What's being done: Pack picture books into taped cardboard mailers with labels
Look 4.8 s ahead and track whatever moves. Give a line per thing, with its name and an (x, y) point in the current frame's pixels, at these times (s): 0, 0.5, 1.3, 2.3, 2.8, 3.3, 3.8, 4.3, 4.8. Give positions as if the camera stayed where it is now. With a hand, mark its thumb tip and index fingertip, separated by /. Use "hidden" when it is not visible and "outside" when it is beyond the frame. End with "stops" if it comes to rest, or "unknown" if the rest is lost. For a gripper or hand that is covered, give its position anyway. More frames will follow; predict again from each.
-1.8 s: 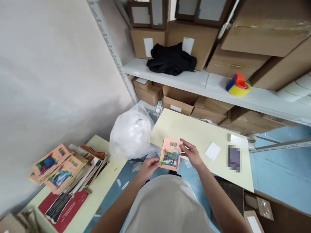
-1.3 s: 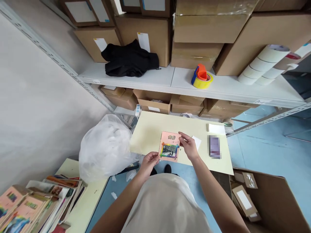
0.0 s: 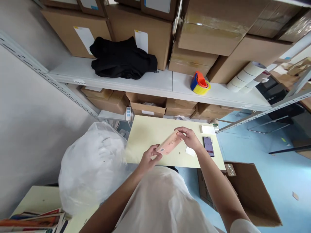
pink picture book: (170, 143) (170, 144) (171, 146) (170, 149) (164, 144) (164, 145) (156, 143) (143, 127) (141, 123)
right hand: (177, 133)/(174, 132) (181, 133)/(180, 132) (183, 135)/(182, 133) (174, 135)/(175, 136) (175, 144)/(173, 137) (173, 152)/(171, 146) (165, 150)/(165, 146) (149, 134)/(147, 134) (145, 131)/(144, 130)

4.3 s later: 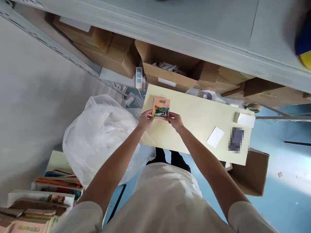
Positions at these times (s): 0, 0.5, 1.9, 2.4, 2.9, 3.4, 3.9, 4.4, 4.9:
pink picture book: (161, 108) (157, 100) hidden (158, 98) stops
orange and blue tape dispenser: (305, 42) hidden (306, 37) outside (203, 134) (206, 128) stops
right hand: (167, 117)/(165, 116) (161, 110)/(159, 107) outside outside (212, 147)/(215, 138) (208, 141)/(212, 131) (214, 158)/(214, 148) (196, 151)/(192, 149) (138, 158)/(134, 156)

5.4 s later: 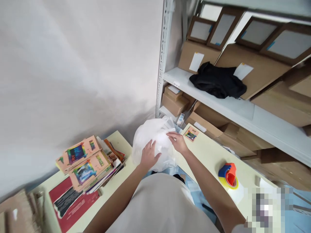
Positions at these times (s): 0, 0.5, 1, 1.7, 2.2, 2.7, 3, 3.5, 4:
white foam wrapping sheet: (162, 139) (185, 125) (222, 161) (223, 155) (230, 147) (202, 149) (195, 154) (187, 153) (187, 152)
left hand: (161, 153)/(157, 142) (177, 134)/(156, 110) (205, 141)/(204, 127) (200, 131)/(195, 132) (228, 131)/(217, 130) (192, 126)/(189, 126) (181, 131)/(179, 126) (188, 157)/(189, 152) (187, 137)/(187, 136)
right hand: (170, 137)/(166, 136) (223, 138)/(222, 135) (256, 183)/(250, 178) (257, 198)/(252, 192) (237, 167)/(247, 165) unknown

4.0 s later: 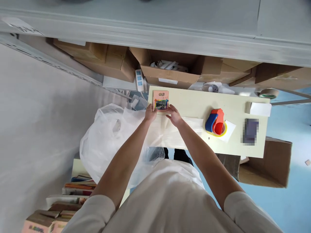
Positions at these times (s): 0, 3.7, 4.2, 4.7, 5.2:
pink picture book: (161, 102) (190, 133) (177, 131) (184, 130) (173, 131)
white foam wrapping sheet: (163, 131) (179, 131) (175, 130) (183, 129) (173, 130)
left hand: (157, 109)/(156, 106) (188, 137)/(190, 137) unknown
right hand: (166, 110)/(167, 104) (195, 139)/(196, 134) (181, 140)/(184, 132) (181, 143)/(183, 135) (180, 143)/(182, 136)

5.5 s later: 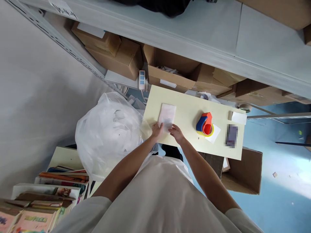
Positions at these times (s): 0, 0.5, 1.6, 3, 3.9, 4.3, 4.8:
pink picture book: (167, 118) (159, 96) hidden hidden hidden hidden hidden
white foam wrapping sheet: (167, 118) (159, 96) stops
cardboard mailer with white labels: hidden hidden outside hidden hidden outside (240, 209)
left hand: (162, 123)/(161, 124) (154, 106)/(152, 105) outside/(117, 222) outside outside (176, 192)/(180, 184) (184, 157)/(185, 156)
right hand: (169, 129)/(170, 124) (163, 111)/(167, 106) (140, 178)/(139, 169) outside (183, 213)/(178, 195) (219, 182)/(215, 174) (223, 154)/(219, 143)

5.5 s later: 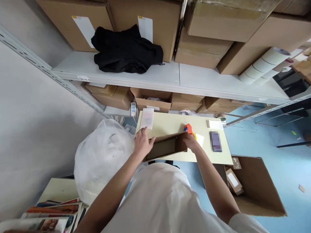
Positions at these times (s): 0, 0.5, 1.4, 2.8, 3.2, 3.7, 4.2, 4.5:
orange and blue tape dispenser: (189, 130) (189, 130) (189, 130) (189, 130) (189, 130) (189, 133) (191, 124) (177, 137)
cardboard mailer with white labels: (165, 147) (172, 144) (175, 144) (177, 140) (177, 145) (177, 141) (174, 144) (172, 147)
left hand: (156, 138)/(152, 130) (147, 139)/(145, 141) (153, 139)/(152, 141) (156, 138)/(155, 130) (157, 142)/(157, 134) (165, 147)/(165, 139) (165, 150)/(164, 140) (165, 152)/(164, 141)
right hand: (183, 140)/(182, 137) (184, 137)/(184, 132) (182, 148)/(180, 135) (182, 143)/(181, 134) (180, 146)/(179, 138) (187, 137)/(187, 137) (201, 126)/(199, 127) (187, 131)/(188, 135)

